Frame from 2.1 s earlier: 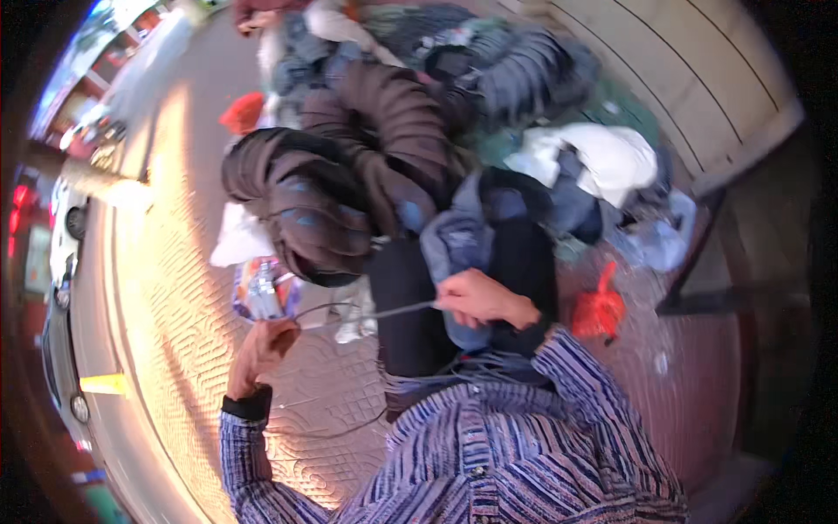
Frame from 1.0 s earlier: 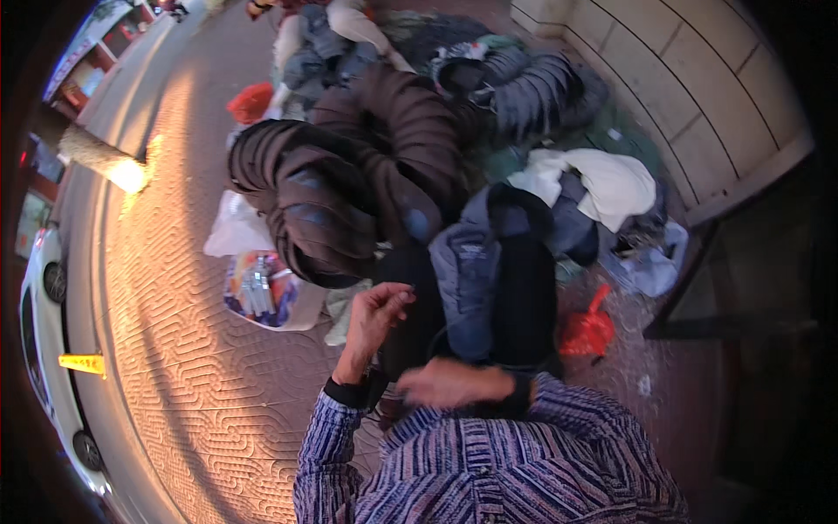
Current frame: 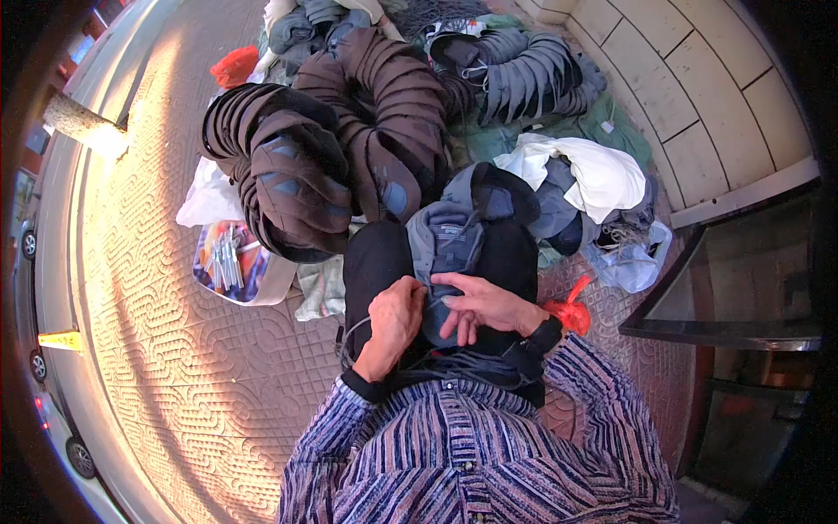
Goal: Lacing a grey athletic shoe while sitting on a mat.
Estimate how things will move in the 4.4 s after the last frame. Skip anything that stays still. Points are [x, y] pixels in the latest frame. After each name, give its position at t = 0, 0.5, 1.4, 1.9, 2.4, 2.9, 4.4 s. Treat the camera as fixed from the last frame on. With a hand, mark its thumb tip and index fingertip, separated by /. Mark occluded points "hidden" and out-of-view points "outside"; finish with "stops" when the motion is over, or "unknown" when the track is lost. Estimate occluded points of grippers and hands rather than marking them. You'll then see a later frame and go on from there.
grey shoelace: [432, 291] [432, 283] [468, 270] [504, 285] [467, 286] [465, 272] [425, 296]
left hand: [423, 290]/[416, 287] [427, 288]/[420, 286] [402, 297]/[404, 290] [420, 283]/[427, 274] [461, 298]/[458, 277] [451, 282]/[456, 267] [345, 252]/[352, 246]
right hand: [451, 296]/[435, 280] [444, 285]/[438, 286] [569, 234]/[561, 225] [692, 276]/[697, 267] [485, 284]/[485, 280] [481, 280]/[479, 265] [387, 323]/[385, 312]

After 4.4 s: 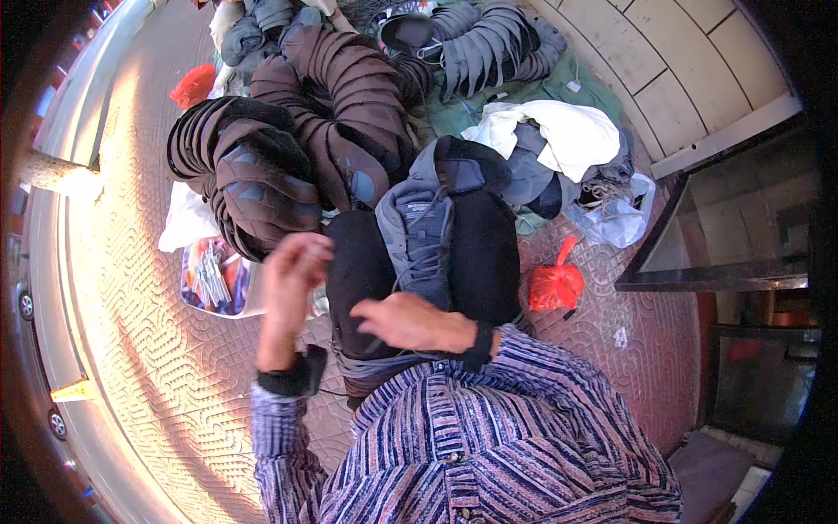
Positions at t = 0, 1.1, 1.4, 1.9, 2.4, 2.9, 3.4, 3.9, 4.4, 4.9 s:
grey shoelace: [399, 278] [409, 255] [415, 249] [421, 232] [505, 212] [447, 239] [367, 253] [385, 241] [372, 217] [407, 233]
left hand: [313, 247]/[319, 240] [394, 250]/[394, 259] [380, 264]/[382, 279] [357, 268]/[362, 253] [439, 237]/[453, 222] [234, 197]/[240, 174] [334, 257]/[335, 259] [381, 243]/[380, 243] [406, 241]/[403, 237] [409, 243]/[409, 237]
right hand: [368, 312]/[365, 301] [418, 237]/[412, 240] [428, 198]/[426, 186] [497, 158]/[489, 153] [679, 151]/[670, 140] [561, 144]/[546, 131] [382, 296]/[368, 282] [385, 271]/[376, 254] [421, 311]/[408, 295] [444, 256]/[442, 249]

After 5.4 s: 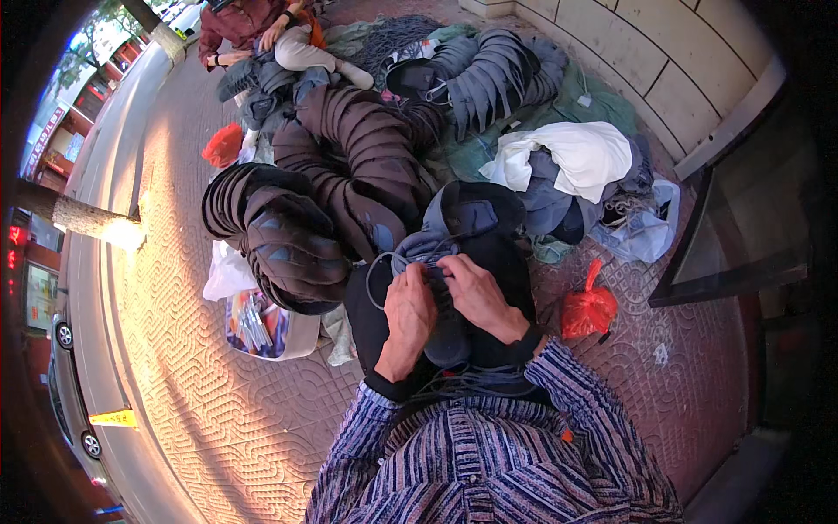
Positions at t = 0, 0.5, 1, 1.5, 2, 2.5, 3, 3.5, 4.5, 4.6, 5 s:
grey shoelace: [416, 265] [459, 275] [435, 290] [439, 295] [442, 286] [492, 273] [483, 295] [457, 300] [449, 291] [443, 280] [435, 279]
left hand: [425, 285]/[425, 268] [427, 311]/[419, 278] [403, 298]/[410, 284] [414, 295]/[420, 285] [424, 291]/[422, 289] [449, 277]/[448, 270] [510, 309]/[509, 307] [451, 303]/[454, 290] [442, 270]/[437, 270] [426, 266]/[420, 263] [345, 237]/[355, 237]
right hand: [453, 281]/[445, 263] [508, 266]/[506, 259] [466, 283]/[468, 274] [454, 281]/[470, 283] [473, 272]/[475, 270] [572, 258]/[576, 256] [600, 240]/[595, 237] [475, 272]/[471, 268] [463, 280]/[463, 265] [455, 291]/[462, 283] [471, 277]/[479, 276]

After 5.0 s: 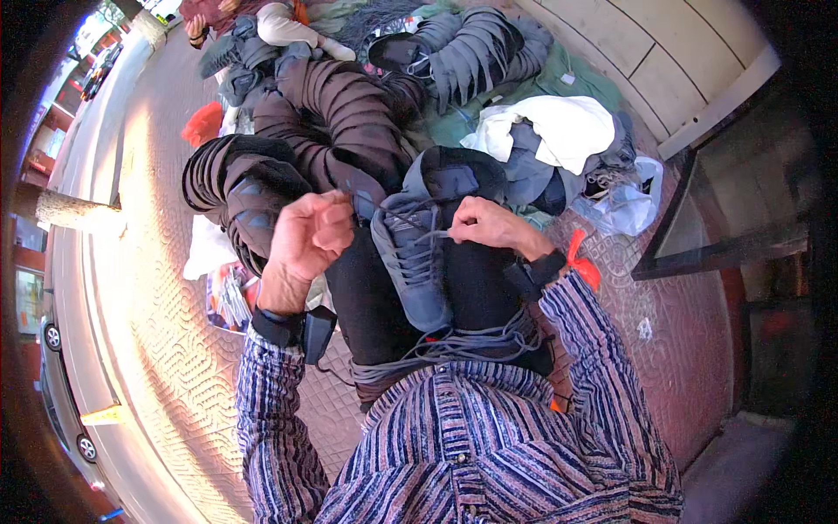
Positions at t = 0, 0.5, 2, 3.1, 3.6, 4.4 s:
grey shoelace: [416, 240] [423, 206] [415, 209] [390, 238] hidden hidden
left hand: [324, 193]/[334, 194] [402, 196]/[394, 182] [385, 206]/[401, 198] [396, 244]/[401, 211] [447, 240]/[449, 245] [422, 216]/[428, 217]
right hand: [453, 240]/[461, 240] [420, 183]/[424, 192] [409, 194]/[406, 177] [355, 164]/[364, 170] [521, 195]/[532, 170] [435, 227]/[426, 209]

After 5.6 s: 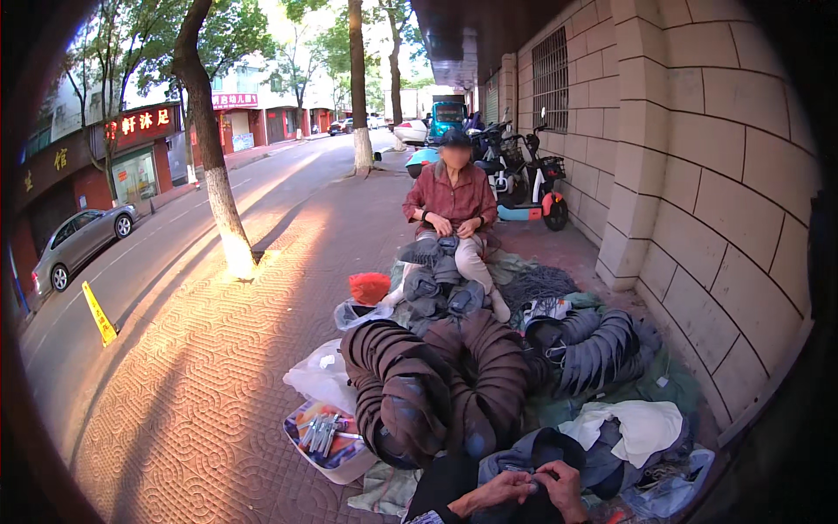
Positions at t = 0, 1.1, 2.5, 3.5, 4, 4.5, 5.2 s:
grey shoe upper: [513, 482] [510, 486] [499, 492] [546, 472] [544, 498] [549, 495] [568, 470]
stack of nested grey shoe uppers: [545, 451] [545, 451] [545, 451] [510, 466] [499, 465] [499, 476] [517, 440]
left hand: [533, 486]/[532, 490] [531, 480]/[528, 489] [496, 453]/[488, 441] [535, 441]/[552, 437] [515, 464]/[543, 463] [514, 505]/[534, 499] [563, 499]/[574, 480]
right hand: [536, 475]/[541, 468] [535, 487]/[545, 476] [578, 473]/[577, 469] [563, 431]/[570, 428] [562, 438]/[567, 432] [558, 477]/[568, 466] [563, 514]/[582, 453]

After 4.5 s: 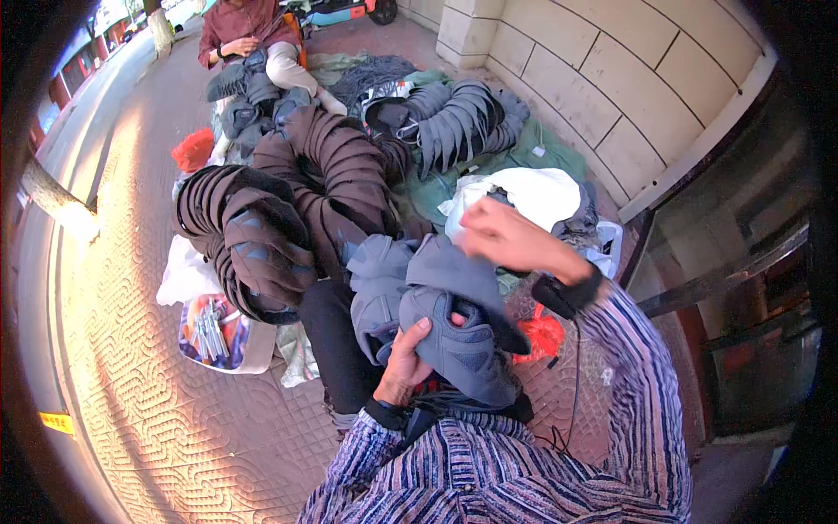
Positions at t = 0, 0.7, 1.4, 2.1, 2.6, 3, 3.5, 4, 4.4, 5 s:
grey shoe upper: [461, 295] [470, 258] [512, 258] hidden hidden hidden hidden hidden hidden hidden
stack of nested grey shoe uppers: [390, 288] [391, 236] [450, 255] [455, 231] [450, 225] stops
grey shoe upper: [380, 321] [380, 321] [416, 369] [406, 309] [400, 312] [402, 306] [404, 311] [398, 302] stops
grey shoelace: hidden hidden hidden hidden hidden hidden hidden [439, 391] [441, 404] [393, 368]
left hand: [424, 322]/[445, 305] [482, 299]/[483, 269] [368, 333]/[362, 272] [380, 275]/[368, 261] [362, 297]/[354, 287] [393, 323]/[379, 308] [389, 284]/[379, 270] [429, 388]/[429, 377] [378, 421]/[379, 422] unknown
right hand: [461, 271]/[468, 252] [489, 317]/[480, 232] [473, 215]/[435, 204] [397, 284]/[392, 264] [369, 290]/[376, 278] [392, 258]/[381, 249] [417, 278]/[408, 272] [446, 388]/[449, 382] [489, 387]/[486, 387] [520, 324]/[515, 323]

